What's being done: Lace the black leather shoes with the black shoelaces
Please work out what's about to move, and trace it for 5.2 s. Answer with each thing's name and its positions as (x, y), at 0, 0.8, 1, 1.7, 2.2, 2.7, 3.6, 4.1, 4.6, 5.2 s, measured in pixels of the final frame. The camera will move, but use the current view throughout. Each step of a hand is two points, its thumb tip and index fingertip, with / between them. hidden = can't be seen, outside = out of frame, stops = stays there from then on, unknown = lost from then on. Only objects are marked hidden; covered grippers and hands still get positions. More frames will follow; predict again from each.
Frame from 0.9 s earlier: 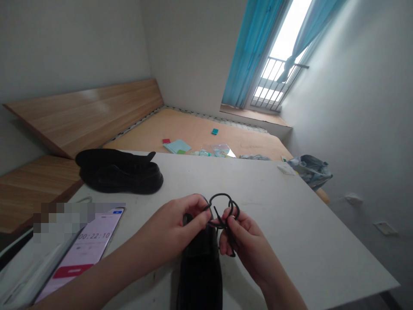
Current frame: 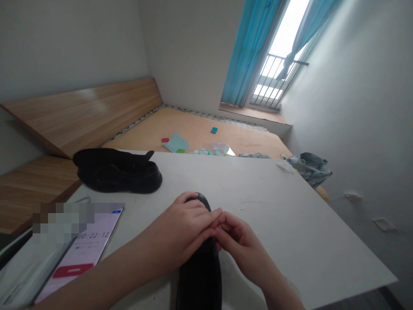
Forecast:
black shoelace: (213, 231) (219, 227) (219, 227) (222, 226) (220, 224) (217, 222) (178, 218) (182, 219) (184, 219) (204, 212)
left hand: (212, 224)/(224, 216) (198, 207)/(200, 218) (200, 218)/(199, 225) (211, 222)/(205, 235) (208, 224)/(209, 224) (209, 211)/(208, 216) (167, 211)/(171, 218) (169, 216)/(166, 224) (175, 221)/(174, 228) (197, 209)/(205, 218)
right hand: (213, 226)/(211, 232) (223, 221)/(219, 222) (222, 226)/(218, 225) (222, 232)/(219, 237) (220, 225)/(214, 227) (219, 217)/(211, 214) (196, 219)/(188, 220) (192, 223)/(185, 223) (192, 225)/(186, 225) (207, 207)/(203, 212)

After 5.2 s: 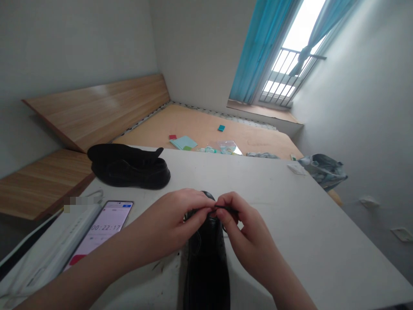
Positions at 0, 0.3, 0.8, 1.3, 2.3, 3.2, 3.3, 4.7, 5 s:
black shoelace: (215, 213) (219, 223) (222, 215) (213, 213) (224, 226) (217, 251) (215, 259) (203, 218) (204, 219)
left hand: (208, 209)/(216, 219) (213, 222)/(217, 241) (217, 209)/(218, 213) (218, 208)/(219, 214) (202, 208)/(209, 201) (205, 218)/(215, 214) (207, 213)/(216, 211) (173, 183)/(173, 187) (187, 194)/(177, 209)
right hand: (218, 209)/(214, 214) (221, 223)/(217, 228) (227, 203)/(224, 211) (218, 208)/(216, 214) (246, 255)/(247, 275) unknown

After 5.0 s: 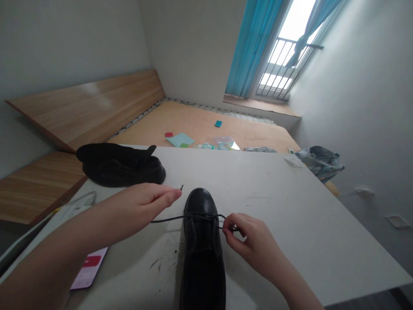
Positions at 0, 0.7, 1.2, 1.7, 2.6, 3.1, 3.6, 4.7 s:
black shoelace: (199, 216) (201, 217) (201, 218) (203, 218) (195, 219) (204, 217) (207, 213) (219, 233)
left hand: (178, 193)/(170, 208) (179, 223)/(169, 238) (183, 223)/(177, 236) (184, 222)/(191, 221) (181, 223)/(184, 229) (202, 209)/(204, 217) (205, 206)/(215, 200) (200, 201)/(218, 204)
right hand: (229, 229)/(226, 234) (223, 230)/(216, 232) (220, 233)/(213, 230) (220, 229)/(211, 234) (197, 229)/(192, 230) (211, 206)/(218, 223) (212, 209)/(208, 222) (257, 245)/(243, 266)

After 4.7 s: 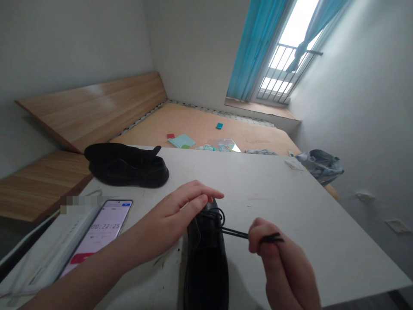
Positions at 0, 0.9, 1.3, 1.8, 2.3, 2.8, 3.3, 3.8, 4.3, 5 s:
black shoelace: (225, 228) (208, 242) (220, 202) (226, 208) (225, 207) (205, 217) (207, 219) (207, 219) (210, 220) (215, 220)
left hand: (206, 198)/(223, 201) (202, 213)/(215, 207) (202, 202)/(205, 215) (216, 220)/(222, 226) (220, 238)/(220, 238) (173, 167)/(166, 192) (186, 219)/(177, 228) (180, 226)/(176, 233) (187, 228)/(181, 236) (190, 230)/(200, 232)
right hand: (261, 237)/(248, 258) outside (237, 176)/(234, 192) (237, 181)/(235, 199) (234, 183)/(231, 202) (249, 190)/(238, 189) (233, 227)/(230, 234) (233, 232)/(231, 239) (232, 232)/(230, 240) (229, 235)/(227, 241)

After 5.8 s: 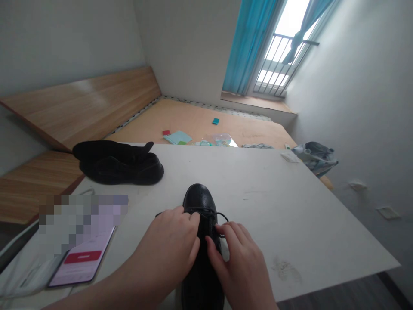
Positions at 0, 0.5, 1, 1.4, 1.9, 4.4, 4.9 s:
black shoelace: (206, 214) (205, 214) (210, 217) (214, 213) (214, 213) (203, 237) (203, 235)
left hand: (188, 231)/(194, 235) (189, 225)/(192, 235) (201, 217)/(202, 226) (215, 213)/(211, 224) (218, 213)/(213, 225) (194, 212)/(201, 214) (190, 253)/(205, 203)
right hand: (213, 235)/(212, 235) (227, 234)/(214, 221) (219, 226)/(211, 232) (217, 213)/(207, 199) (215, 211)/(210, 202) (191, 260)/(203, 289) outside

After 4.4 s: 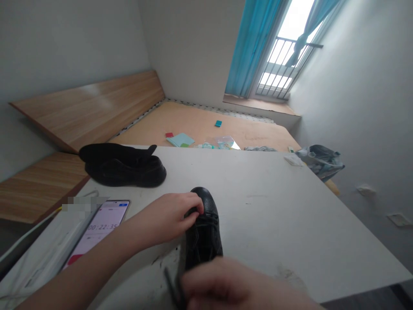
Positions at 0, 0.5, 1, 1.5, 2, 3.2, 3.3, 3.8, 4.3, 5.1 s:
black shoelace: (204, 244) (204, 240) (217, 228) (231, 215) (213, 206) (211, 211) (214, 210) (209, 229) (213, 220) (223, 224)
left hand: (195, 217)/(202, 218) (191, 258)/(206, 207) (199, 279)/(226, 237) (216, 222)/(210, 240) (221, 206)/(213, 226) (214, 205)/(212, 225) (216, 210)/(206, 233) (217, 219)/(218, 227) (208, 222)/(214, 224) (212, 224)/(226, 221)
right hand: (191, 269)/(203, 298) outside unknown

